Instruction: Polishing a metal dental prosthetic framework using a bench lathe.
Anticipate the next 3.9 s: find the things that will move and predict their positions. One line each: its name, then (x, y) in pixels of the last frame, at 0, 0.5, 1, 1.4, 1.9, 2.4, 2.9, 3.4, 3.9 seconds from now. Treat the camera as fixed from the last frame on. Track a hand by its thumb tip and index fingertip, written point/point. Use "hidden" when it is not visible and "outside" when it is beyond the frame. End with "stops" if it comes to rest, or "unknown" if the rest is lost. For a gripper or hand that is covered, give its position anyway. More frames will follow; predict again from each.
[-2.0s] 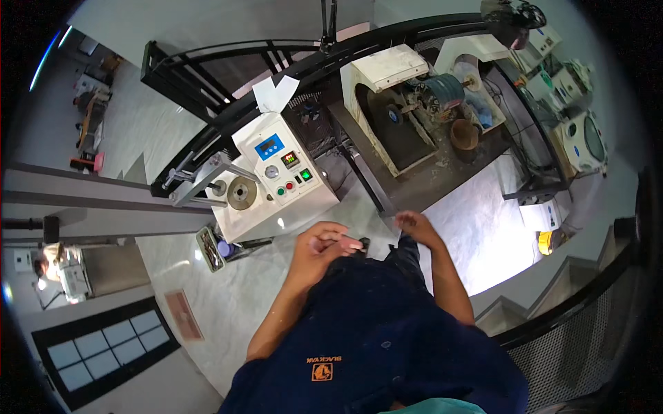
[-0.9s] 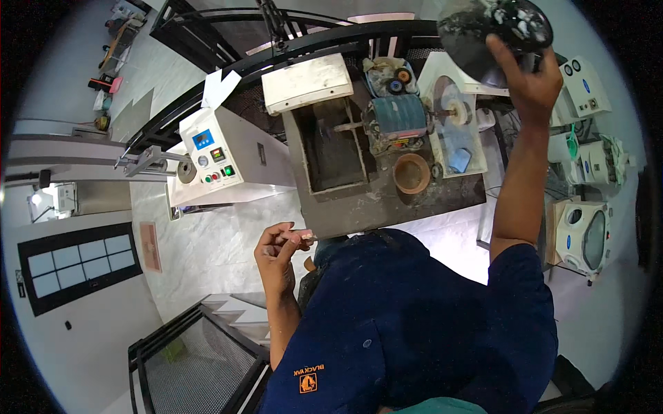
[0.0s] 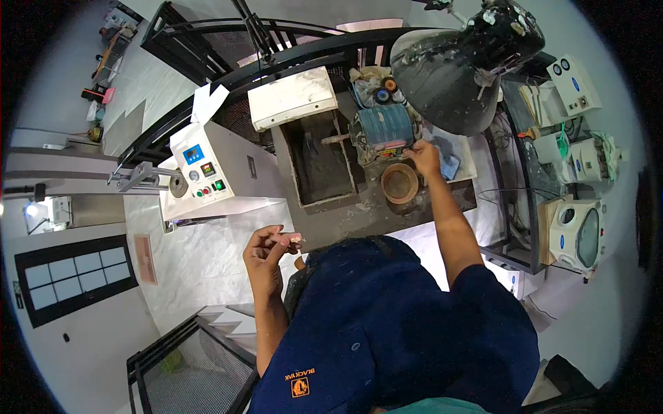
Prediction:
black desk lamp: (464, 68) (464, 68) (464, 68) (464, 68) (451, 66) (458, 66) stops
brown plastic bowl: (399, 183) (399, 183) (399, 183) (399, 183) (399, 183) (399, 183) (383, 179) (346, 172) (378, 182)
small pink dental prosthesis: (293, 239) (285, 263) (304, 219) (307, 220) (310, 221) (312, 222) (313, 222) (310, 228) (306, 229)
left hand: (287, 235)/(281, 225) (276, 260)/(269, 251) (298, 216)/(289, 190) (311, 175)/(307, 140) (310, 201)/(309, 183) (307, 215)/(307, 199) (307, 215)/(307, 200) (305, 223)/(304, 209) (301, 225)/(301, 215)
right hand: (407, 146)/(417, 144) (391, 153)/(414, 150) (418, 149)/(425, 151) (506, 95)/(549, 71) (476, 48)/(521, 7) (443, 142)/(451, 145) (393, 183)/(387, 178) (347, 167)/(371, 156) (389, 178)/(385, 177)

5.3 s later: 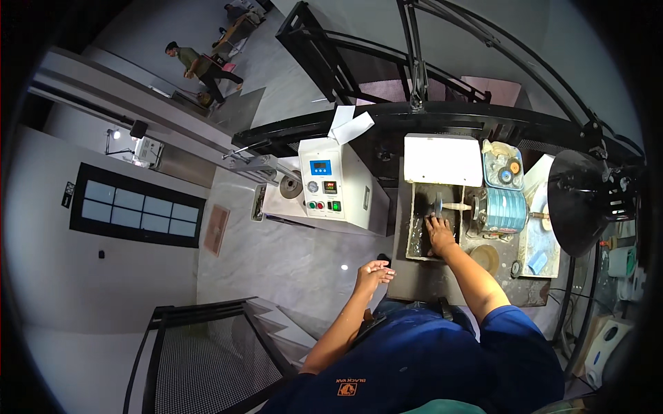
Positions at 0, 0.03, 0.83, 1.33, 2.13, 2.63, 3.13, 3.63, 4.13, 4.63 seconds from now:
small pink dental prosthesis: (387, 272) (388, 272) (395, 266) (390, 273) (387, 277) (382, 288) (384, 283) (388, 289) (391, 278) (394, 275)
left hand: (385, 267)/(387, 261) (386, 267)/(387, 260) (393, 263)/(393, 257) (387, 267)/(388, 261) (385, 271)/(385, 265) (380, 284)/(382, 275) (382, 282)/(383, 274) (385, 284)/(386, 277) (390, 275)/(391, 267) (390, 271)/(392, 264)
right hand: (429, 251)/(427, 214) (429, 252)/(428, 214) (434, 242)/(441, 218) (427, 228)/(439, 210) (422, 235)/(435, 206) (431, 225)/(434, 213) (424, 235)/(422, 217) (435, 251)/(439, 209) (436, 242)/(439, 220) (435, 244)/(437, 222)

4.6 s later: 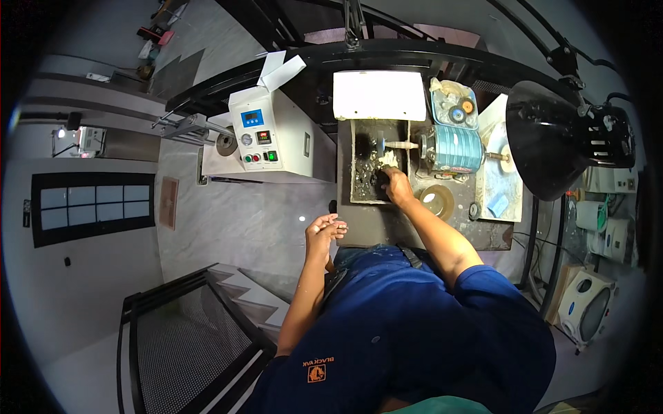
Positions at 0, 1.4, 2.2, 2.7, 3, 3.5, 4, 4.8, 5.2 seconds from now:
right hand: (383, 188)/(383, 165) (371, 194)/(365, 173) (383, 193)/(388, 170) (385, 193)/(388, 172) (374, 190)/(371, 168) (382, 179)/(380, 170) (376, 184)/(372, 164) (378, 181)/(371, 179) (383, 180)/(383, 176)

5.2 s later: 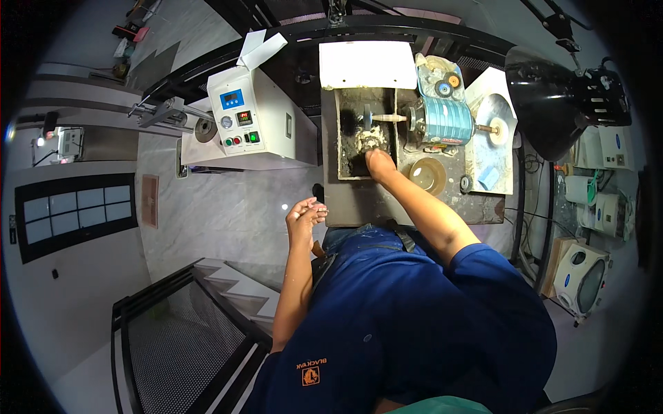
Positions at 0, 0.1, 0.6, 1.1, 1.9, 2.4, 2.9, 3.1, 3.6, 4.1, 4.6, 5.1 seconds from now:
small pink dental prosthesis: (320, 208) (322, 206) (320, 198) (322, 197) (318, 208) (311, 190) (325, 177) (330, 174) (351, 159) (371, 141) stops
left hand: (316, 204)/(316, 195) (317, 203)/(316, 194) (317, 194)/(315, 185) (313, 185)/(311, 175) (310, 204)/(312, 203) (305, 192)/(305, 188) (312, 175)/(315, 173) (321, 171)/(324, 170) (351, 153)/(353, 151) (365, 134)/(365, 133) (363, 135)/(362, 133) (365, 142)/(365, 141)
right hand: (372, 156)/(372, 152) (375, 152)/(374, 149) (373, 152)/(371, 141) (378, 152)/(375, 141) (370, 166)/(368, 154) (374, 154)/(370, 150) (365, 164)/(379, 151) (366, 155)/(366, 160) (366, 158)/(359, 147) (379, 137)/(378, 135) (377, 136)/(377, 134) (377, 148)/(375, 138)

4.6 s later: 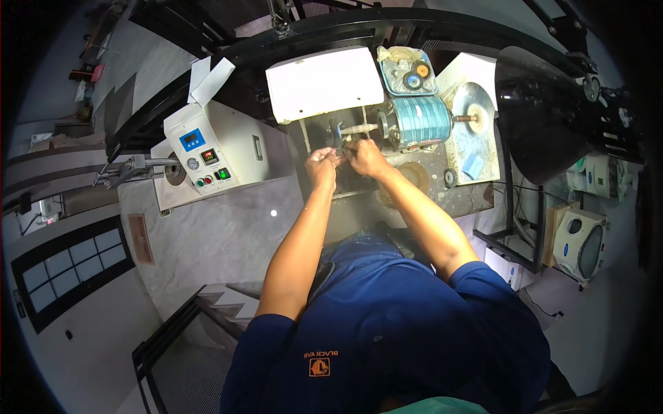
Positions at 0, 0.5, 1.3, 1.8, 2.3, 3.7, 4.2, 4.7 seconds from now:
right hand: (349, 148)/(348, 145) (350, 161)/(347, 150) (348, 146)/(348, 141) (344, 148)/(347, 144) (343, 149)/(346, 145) (346, 146)/(348, 141) (349, 151)/(360, 154) (348, 153)/(357, 155)

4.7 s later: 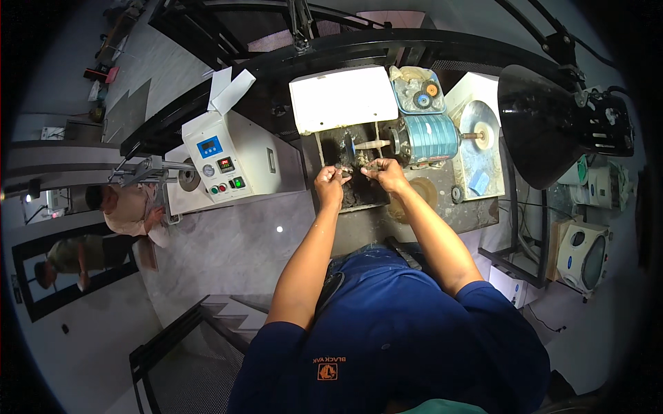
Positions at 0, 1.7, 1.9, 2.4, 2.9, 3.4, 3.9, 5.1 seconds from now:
right hand: (360, 168)/(368, 170) (362, 173)/(362, 165) (365, 162)/(365, 159) (359, 165)/(361, 163) (357, 167)/(358, 166) (358, 164)/(359, 161) (358, 184)/(359, 162) (359, 163)/(359, 160)

